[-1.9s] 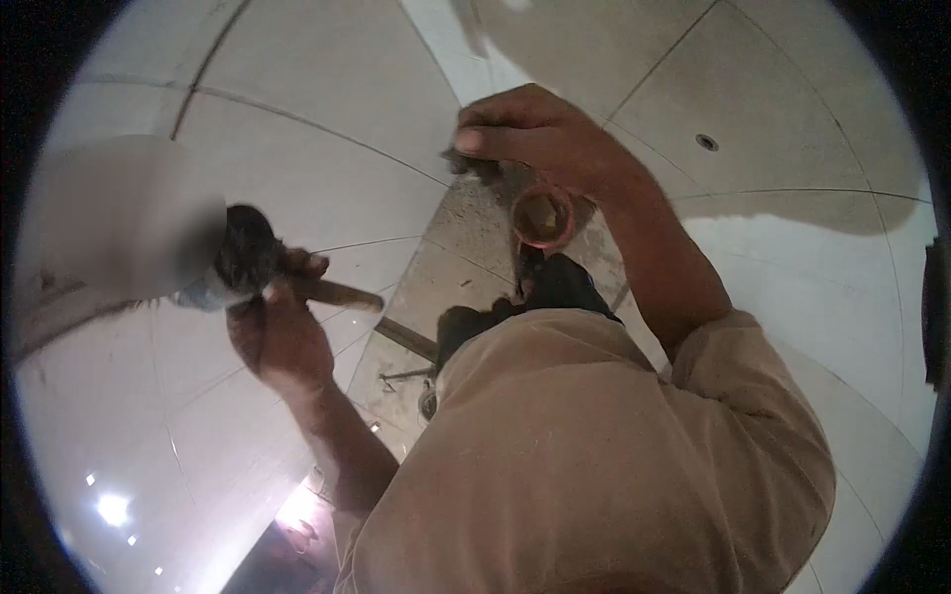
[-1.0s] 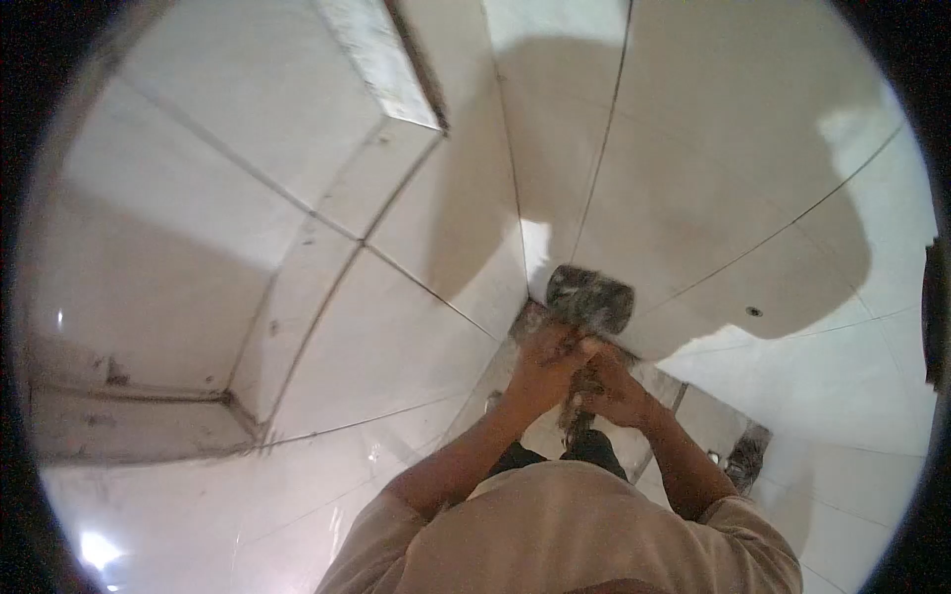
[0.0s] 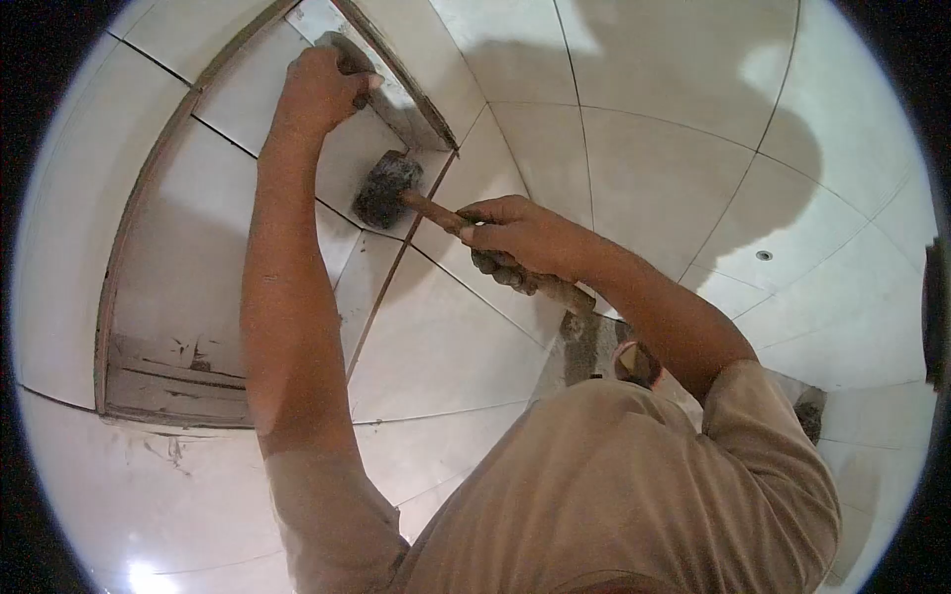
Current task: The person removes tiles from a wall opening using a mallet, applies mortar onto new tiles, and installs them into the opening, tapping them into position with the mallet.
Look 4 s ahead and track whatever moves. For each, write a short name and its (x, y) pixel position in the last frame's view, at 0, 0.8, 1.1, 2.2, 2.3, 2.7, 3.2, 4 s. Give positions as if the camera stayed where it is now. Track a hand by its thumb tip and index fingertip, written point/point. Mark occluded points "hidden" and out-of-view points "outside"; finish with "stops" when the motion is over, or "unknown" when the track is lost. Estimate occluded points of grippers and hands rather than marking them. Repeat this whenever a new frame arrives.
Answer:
rubber mallet with wooden handle: (421, 205) (426, 184) (426, 179) (369, 121) (355, 111) (328, 160) (322, 136) (309, 108)
left hand: (371, 81)/(346, 74) (377, 77)/(356, 74) (372, 77)/(356, 79) (421, 119)/(406, 108) (402, 113)/(394, 102) (392, 123)/(387, 101) (381, 126)/(386, 101) (415, 122)/(402, 104)
right hand: (462, 233)/(458, 243) (464, 225)/(454, 231) (467, 204)/(456, 216) (444, 150)/(436, 157) (412, 146)/(407, 157) (393, 161)/(394, 156) (390, 144)/(388, 134) (377, 113)/(371, 123)

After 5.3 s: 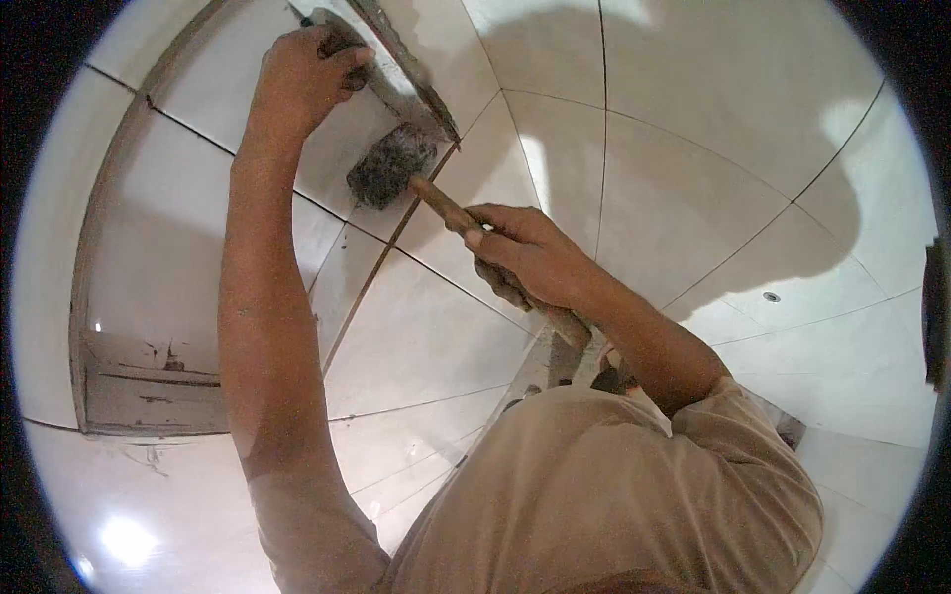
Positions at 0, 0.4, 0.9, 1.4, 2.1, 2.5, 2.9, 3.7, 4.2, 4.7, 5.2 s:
rubber mallet with wooden handle: (425, 190) (424, 169) (430, 195) (558, 168) (424, 81) outside outside (374, 84) (518, 110) (468, 131) (349, 158)
left hand: (364, 49)/(348, 53) (362, 51)/(347, 58) outside/(348, 53) (385, 104)/(382, 90) (421, 111)/(364, 94) (411, 116)/(364, 88) (412, 120)/(372, 83) (418, 132)/(380, 91) (550, 268)/(540, 225) (452, 202)/(441, 166) (473, 156)/(419, 119)
right hand: (468, 241)/(461, 250) (466, 221)/(464, 229) (486, 242)/(473, 236) (566, 230)/(555, 224) (438, 140)/(446, 131) outside/(371, 36) outside/(376, 34) (379, 119)/(398, 114) (515, 161)/(519, 134) (479, 195)/(487, 165) (364, 206)/(377, 164)

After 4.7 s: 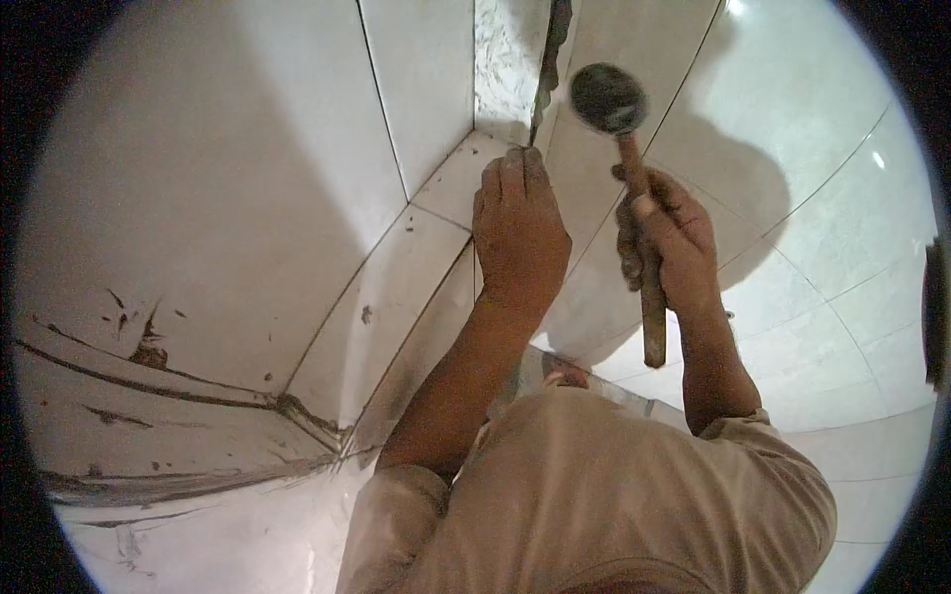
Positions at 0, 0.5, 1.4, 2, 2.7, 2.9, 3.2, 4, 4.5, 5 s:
rubber mallet with wooden handle: (627, 146) (512, 126) (519, 124) (522, 29) (551, 228) (505, 309) (499, 430) (446, 449) (433, 445) (426, 448)
left hand: (546, 204)/(543, 169) (557, 169)/(514, 120) (571, 185)/(540, 135) (542, 158)/(524, 91) (592, 244)/(562, 193) (540, 314)/(542, 284) (521, 421)/(513, 406) (471, 441)/(471, 439) (461, 441)/(458, 443) (452, 449)/(451, 451)
right hand: (638, 197)/(620, 177) (531, 176)/(527, 143) (555, 175)/(550, 153) (576, 85)/(554, 63) (605, 269)/(596, 235) (663, 112)/(662, 78) outside (569, 21)/outside (545, 89)/(564, 60) (543, 148)/(555, 118)

